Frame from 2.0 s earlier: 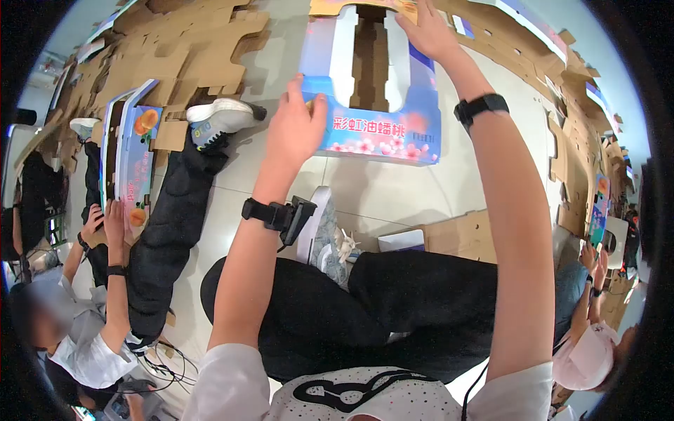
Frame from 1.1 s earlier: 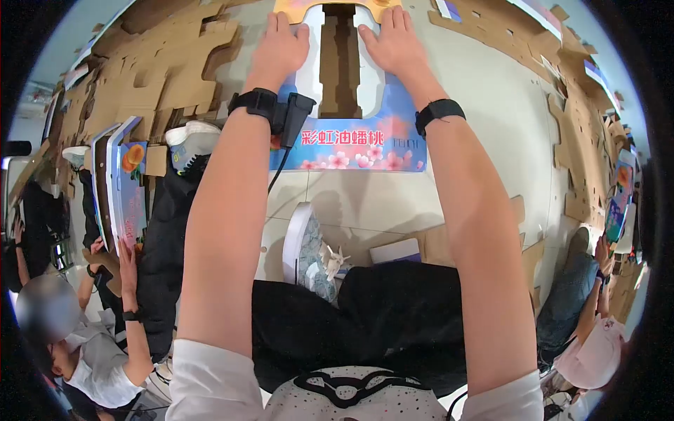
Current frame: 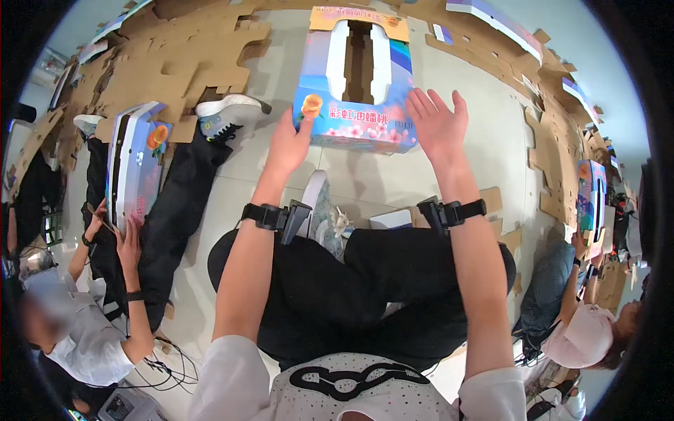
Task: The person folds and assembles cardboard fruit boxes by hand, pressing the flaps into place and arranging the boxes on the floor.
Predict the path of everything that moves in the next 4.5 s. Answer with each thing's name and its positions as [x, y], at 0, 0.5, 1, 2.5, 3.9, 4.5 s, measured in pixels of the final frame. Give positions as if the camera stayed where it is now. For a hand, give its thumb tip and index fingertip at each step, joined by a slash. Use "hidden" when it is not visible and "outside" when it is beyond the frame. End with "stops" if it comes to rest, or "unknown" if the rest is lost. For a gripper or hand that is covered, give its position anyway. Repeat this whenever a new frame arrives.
blue and yellow cardboard fruit box: [358, 74] [362, 80] [382, 93] [412, 93] [396, 91] [380, 106]
left hand: [309, 116]/[299, 110] [319, 103]/[309, 104] [337, 103]/[327, 102] [340, 102]/[354, 118] [325, 104]/[328, 116] [309, 100]/[313, 107]
right hand: [455, 94]/[427, 92] [446, 115]/[436, 115] [420, 126]/[424, 135] [476, 109]/[467, 108] [434, 113]/[431, 116] [410, 127]/[418, 118]

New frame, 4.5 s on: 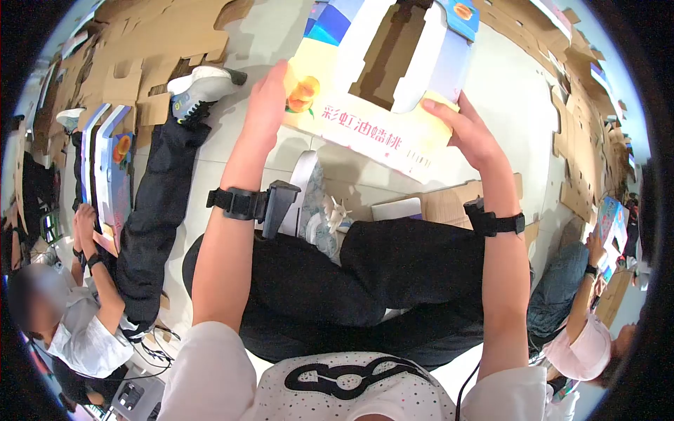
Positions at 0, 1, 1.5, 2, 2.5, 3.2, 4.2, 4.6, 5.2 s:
blue and yellow cardboard fruit box: [388, 69] [363, 44] [365, 42] [366, 45] [367, 46] [368, 46] [372, 42] [373, 38] [382, 26]
left hand: [288, 63]/[298, 72] [286, 58]/[283, 49] [283, 59]/[277, 42] [292, 62]/[284, 39] [296, 62]/[286, 39] [295, 62]/[284, 40] [293, 59]/[290, 54] [292, 60]/[290, 53] [289, 48]/[289, 37]
right hand: [430, 101]/[438, 87] [416, 92]/[420, 80] [421, 89]/[423, 83] [488, 79]/[451, 80] [432, 86]/[420, 86] [434, 84]/[420, 87] [440, 84]/[433, 96] [427, 87]/[423, 87] [438, 85]/[439, 78]

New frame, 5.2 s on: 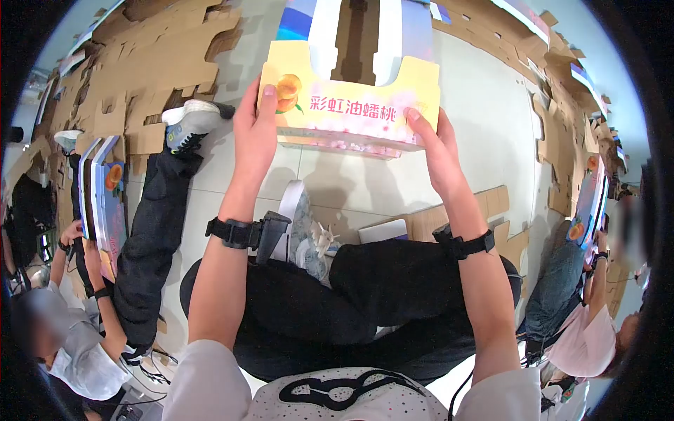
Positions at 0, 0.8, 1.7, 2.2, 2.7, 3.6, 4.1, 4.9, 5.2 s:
blue and yellow cardboard fruit box: [356, 59] [360, 61] [351, 61] [365, 60] [355, 57] [381, 72] [377, 62] [353, 70] [352, 71]
left hand: [271, 86]/[272, 74] [306, 101]/[291, 102] [267, 92]/[281, 100] [294, 100]/[292, 105] [286, 97]/[287, 99] [322, 110]/[338, 136] [252, 90]/[244, 88] [268, 97]/[238, 99] [283, 100]/[243, 96]
right hand: [411, 112]/[414, 103] [406, 115]/[418, 108] [394, 122]/[408, 122] [420, 113]/[423, 112] [403, 115]/[414, 115] [483, 102]/[477, 113] [477, 96]/[457, 95] [448, 106]/[449, 108] [442, 107]/[446, 108]

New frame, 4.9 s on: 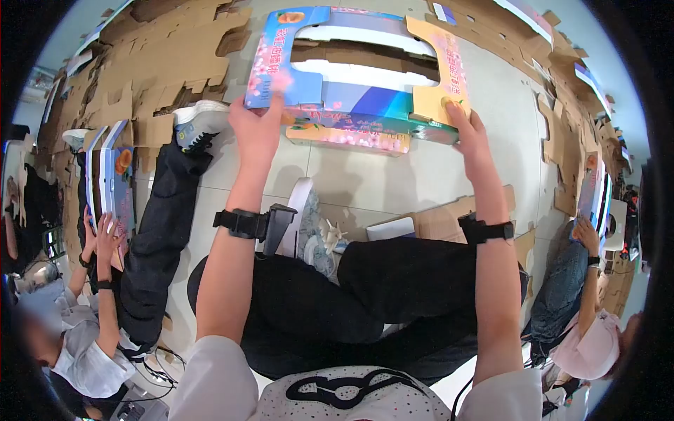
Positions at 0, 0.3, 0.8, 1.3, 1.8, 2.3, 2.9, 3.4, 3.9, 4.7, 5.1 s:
blue and yellow cardboard fruit box: [360, 69] [360, 70] [361, 70] [360, 69] [394, 74] [390, 84] [367, 80] [361, 77] [371, 62] [370, 76] [359, 77]
left hand: [278, 95]/[248, 97] [292, 98]/[253, 94] [292, 101]/[257, 95] [278, 94]/[252, 98] [326, 110]/[331, 130] [256, 88]/[257, 86] [292, 96]/[295, 90] [293, 96]/[287, 98] [279, 83]/[290, 94] [267, 86]/[242, 91] [267, 85]/[244, 91]
right hand: [453, 104]/[454, 107] [447, 105]/[452, 107] [431, 110]/[457, 114] [452, 105]/[472, 102] [433, 105]/[424, 111] [465, 97]/[449, 102] [427, 112]/[434, 93] [411, 114]/[413, 113] [456, 97]/[441, 89] [473, 95]/[458, 99] [443, 101]/[429, 109]

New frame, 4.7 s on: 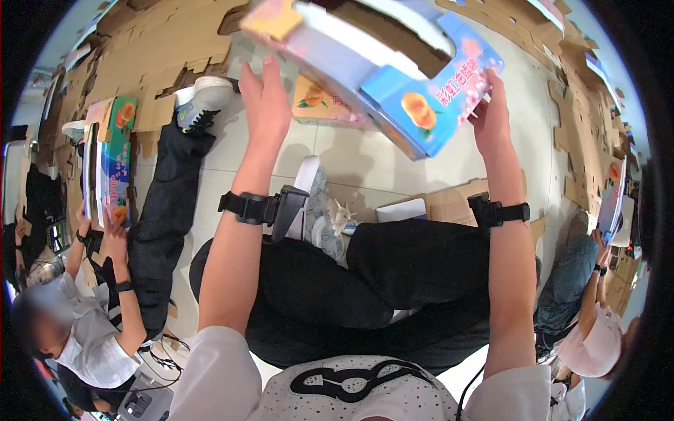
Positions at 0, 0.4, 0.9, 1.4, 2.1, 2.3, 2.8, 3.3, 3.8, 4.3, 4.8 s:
blue and yellow cardboard fruit box: [379, 51] [368, 50] [372, 60] [373, 63] [375, 43] [382, 50] [388, 46] [396, 50] [403, 49] [388, 65] [399, 73]
left hand: [270, 59]/[244, 67] [270, 59]/[246, 67] [260, 60]/[237, 68] [265, 63]/[252, 70] [267, 62]/[272, 82] [290, 66]/[282, 82] [326, 86]/[276, 79] [348, 91]/[319, 78] [261, 59]/[264, 63] [305, 72]/[298, 81] [333, 83]/[315, 92]
right hand: [489, 72]/[472, 77] [457, 78]/[442, 86] [470, 80]/[456, 93] [490, 71]/[474, 74] [505, 79]/[498, 77] [461, 77]/[450, 87] [451, 78]/[458, 78] [447, 82]/[442, 85] [489, 67]/[474, 62] [447, 80]/[432, 86] [453, 83]/[438, 91]

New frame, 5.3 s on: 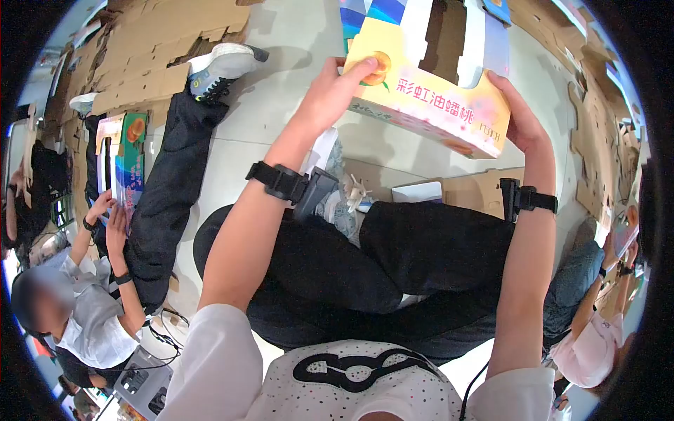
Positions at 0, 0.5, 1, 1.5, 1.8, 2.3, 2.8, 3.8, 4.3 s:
blue and yellow cardboard fruit box: [437, 61] [437, 69] [426, 37] [423, 39] [417, 39] [416, 33] [407, 21] [407, 21] [417, 18]
left hand: [372, 62]/[353, 65] [362, 59]/[352, 64] [350, 38]/[359, 47] [356, 48]/[352, 54] [351, 47]/[349, 54] [346, 47]/[338, 53] [333, 39]/[332, 50] [329, 39]/[328, 50] [338, 33]/[337, 43]
right hand: [493, 73]/[475, 86] [482, 88]/[466, 99] [512, 66]/[492, 62] [478, 70]/[473, 75] [467, 74]/[478, 80] [465, 74]/[468, 74] [452, 73]/[459, 69] [452, 75]/[461, 70] [467, 69]/[465, 65]

